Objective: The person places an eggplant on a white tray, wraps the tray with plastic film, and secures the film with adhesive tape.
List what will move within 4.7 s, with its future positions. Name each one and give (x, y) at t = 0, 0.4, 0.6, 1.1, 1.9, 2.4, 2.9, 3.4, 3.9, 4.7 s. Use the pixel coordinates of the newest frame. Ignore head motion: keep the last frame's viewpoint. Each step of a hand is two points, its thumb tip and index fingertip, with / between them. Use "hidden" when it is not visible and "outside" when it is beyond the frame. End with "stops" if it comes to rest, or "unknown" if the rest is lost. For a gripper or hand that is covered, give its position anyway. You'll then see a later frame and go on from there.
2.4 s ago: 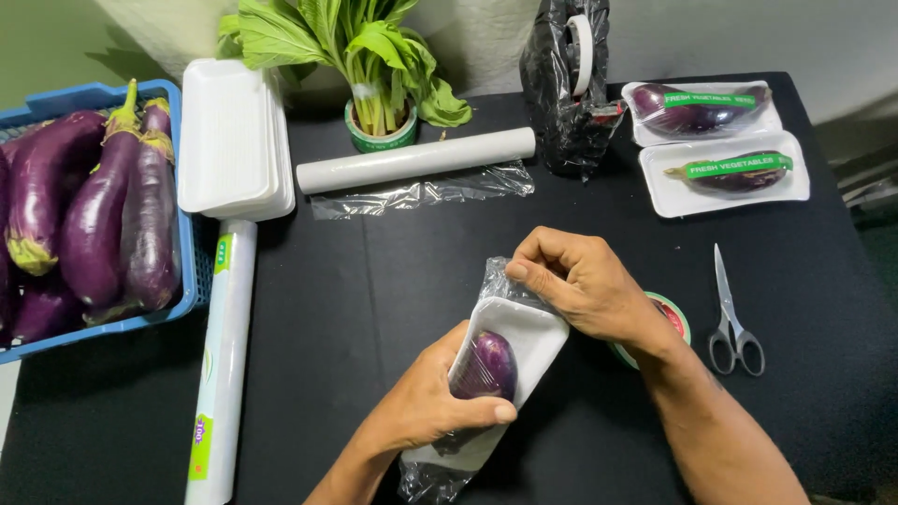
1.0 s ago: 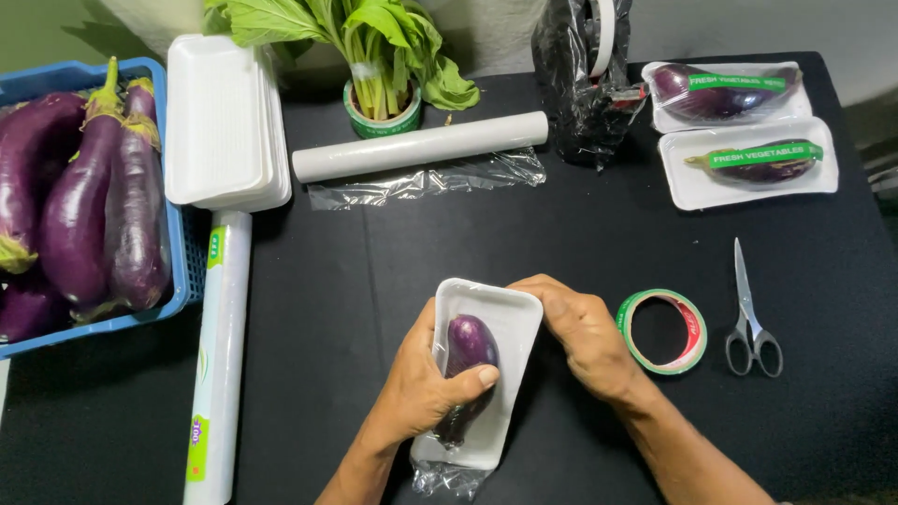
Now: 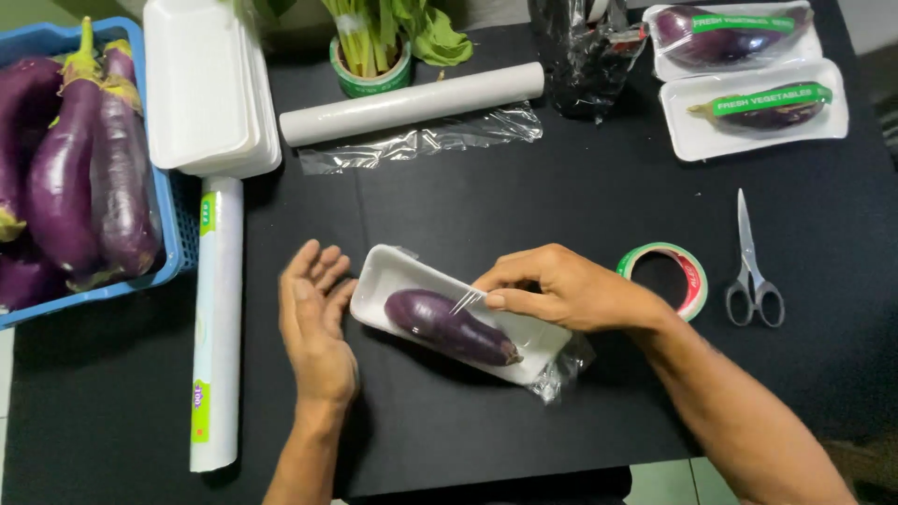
film-wrapped white tray with eggplant: (460, 317) (443, 345) (457, 311) (449, 309) (453, 315) (476, 357) (466, 353) (450, 341) (442, 316) (451, 329)
left hand: (296, 281)/(313, 247) (465, 348)/(494, 303) (451, 301)/(501, 280) (438, 293)/(493, 273) (421, 266)/(515, 269) (448, 316)/(529, 330) (459, 338)/(518, 323) (434, 289)/(484, 265) (403, 257)/(435, 201) (414, 239)/(442, 270)
right hand: (483, 296)/(467, 300) (418, 306)/(446, 310) (531, 150)/(504, 147) (510, 237)/(528, 225) (475, 217)/(481, 227) (479, 215)/(490, 228) (450, 250)/(470, 269) (434, 285)/(421, 253) (489, 211)/(448, 225) (498, 216)/(485, 270)

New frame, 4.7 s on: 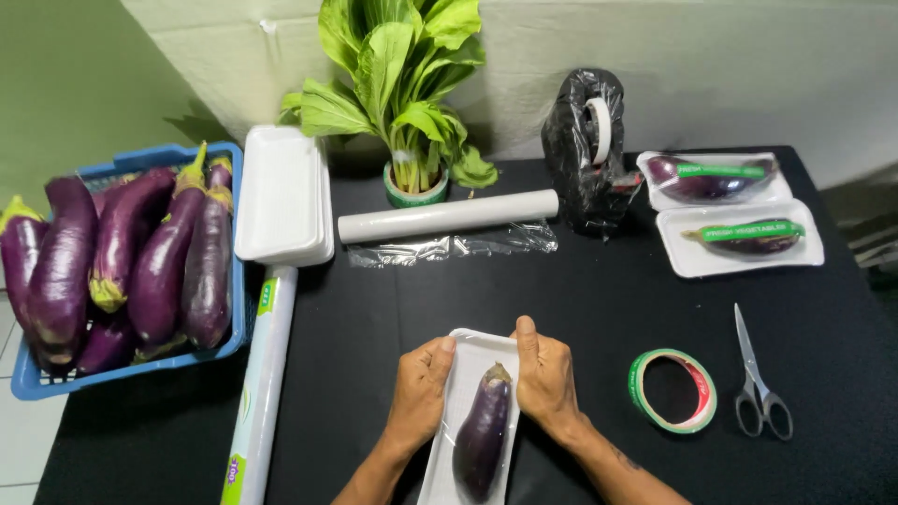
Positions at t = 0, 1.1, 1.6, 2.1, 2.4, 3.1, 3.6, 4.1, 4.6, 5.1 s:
film-wrapped white tray with eggplant: (476, 424) (461, 381) (487, 362) (483, 369) (502, 387) (502, 387) (502, 387) (496, 388) (503, 387) (505, 383)
left hand: (451, 338)/(473, 367) (381, 335)/(413, 363) (370, 325)/(440, 322) (446, 352)/(421, 307) (557, 288)/(543, 239) (619, 171)/(605, 183) (633, 172)/(612, 174) (428, 445)/(422, 334) (424, 419)/(421, 352) (452, 434)/(426, 342)
right hand: (525, 321)/(511, 369) (506, 380)/(463, 387) (501, 427)/(471, 339) (517, 355)/(519, 297) (645, 161)/(634, 173) (632, 193)/(634, 205) (642, 193)/(647, 205) (481, 422)/(489, 420) (431, 379)/(460, 392) (555, 332)/(574, 344)

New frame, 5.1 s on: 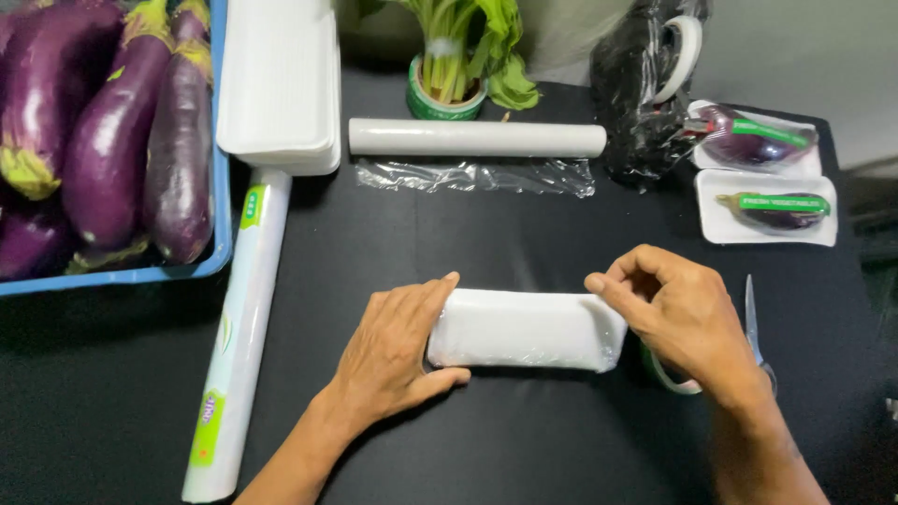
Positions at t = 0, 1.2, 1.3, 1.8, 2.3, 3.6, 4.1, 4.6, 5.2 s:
left hand: (466, 378)/(453, 279) (693, 120)/(659, 123) (694, 121)/(660, 120) (485, 370)/(489, 234) (462, 375)/(447, 280) (466, 372)/(456, 288) (473, 371)/(459, 274) (670, 157)/(663, 114) (705, 125)/(664, 131)
right hand: (594, 283)/(612, 298) (691, 140)/(687, 153) (692, 145)/(689, 154) (623, 341)/(625, 352) (489, 389)/(505, 377) (506, 316)/(512, 273) (616, 267)/(593, 258) (681, 106)/(676, 111) (701, 148)/(694, 160)

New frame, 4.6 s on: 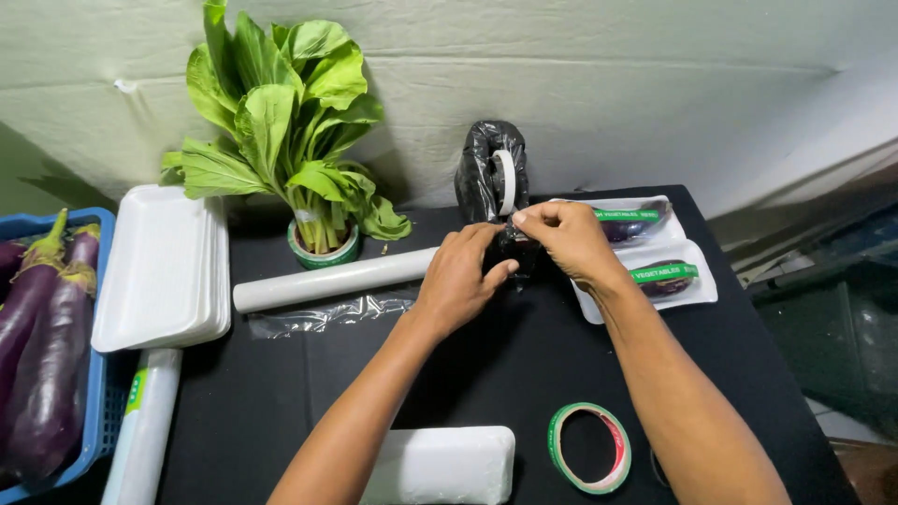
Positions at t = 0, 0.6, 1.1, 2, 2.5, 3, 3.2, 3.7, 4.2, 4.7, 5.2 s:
film-wrapped white tray with eggplant: (425, 466) (425, 466) (425, 466) (413, 440) (413, 439) (414, 456) (426, 469) stops
left hand: (516, 264)/(504, 228) (536, 233)/(511, 240) (464, 318)/(472, 311) outside/(343, 421) outside/(346, 427) outside/(341, 412) (428, 410)/(413, 348) (517, 265)/(506, 235) (538, 233)/(511, 233) (537, 230)/(511, 232) (427, 440)/(419, 356)
right hand: (514, 220)/(516, 222) (544, 250)/(544, 260) (530, 343)/(507, 353) outside/(336, 501) (357, 478)/(375, 436) (495, 376)/(492, 370) (568, 248)/(566, 236) (525, 216)/(525, 220) (540, 253)/(540, 260) (542, 241)/(544, 251) (492, 449)/(493, 445)

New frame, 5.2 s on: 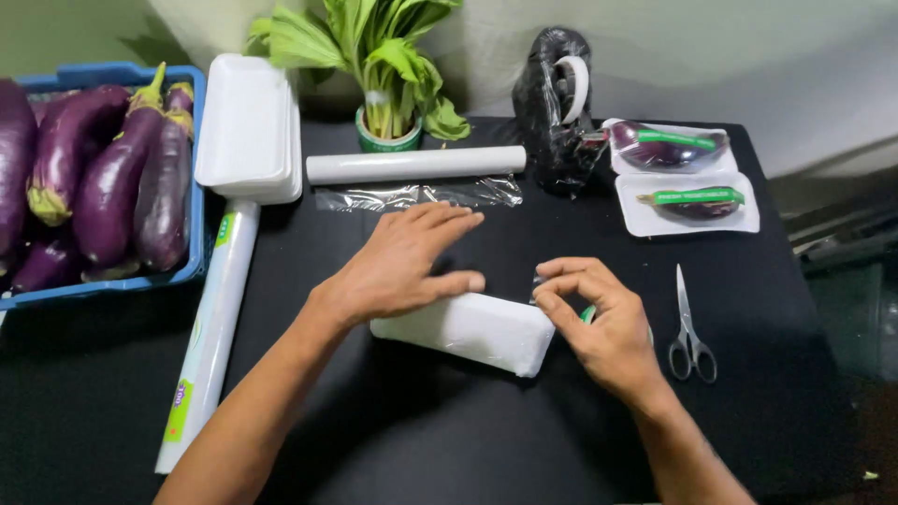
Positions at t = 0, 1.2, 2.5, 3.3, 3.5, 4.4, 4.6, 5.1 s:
film-wrapped white tray with eggplant: (464, 327) (464, 314) (473, 333) (473, 333) (464, 320) (463, 320) (453, 306) (453, 320)
left hand: (482, 283)/(476, 222) (433, 356)/(450, 283) (596, 132)/(566, 141) (492, 326)/(521, 240) (453, 360)/(486, 284) (465, 363)/(508, 301) (437, 341)/(493, 281) (574, 180)/(563, 124)
right hand: (538, 296)/(538, 296) (510, 251)/(523, 239) (596, 159)/(597, 168) (573, 277)/(563, 284) (522, 351)/(519, 347) (503, 316)/(556, 251) (497, 315)/(499, 302) (598, 111)/(593, 123)

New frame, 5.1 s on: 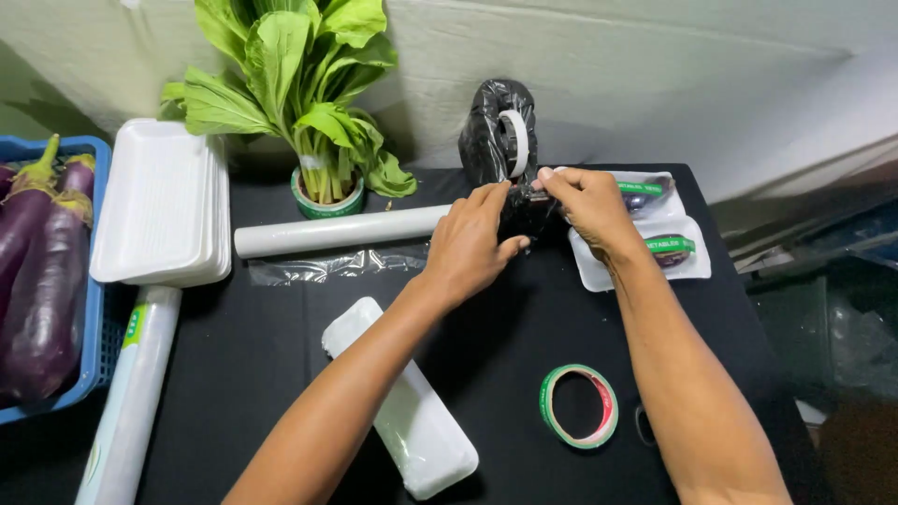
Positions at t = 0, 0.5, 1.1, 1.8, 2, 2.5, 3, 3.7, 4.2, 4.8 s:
left hand: (522, 243)/(507, 184) (539, 194)/(508, 202) (456, 311)/(449, 289) (445, 341)/(432, 343) (438, 342)/(429, 350) (453, 362)/(455, 308) (523, 224)/(516, 196) (545, 194)/(520, 199) (455, 335)/(448, 297) (453, 335)/(444, 321)
right hand: (541, 171)/(538, 181) (545, 209)/(548, 217) (523, 339)/(525, 357) (435, 457)/(436, 453) (445, 447)/(445, 442) (483, 410)/(471, 398) (531, 181)/(533, 179) (551, 210)/(551, 218) (438, 471)/(432, 470) (449, 436)/(450, 432)

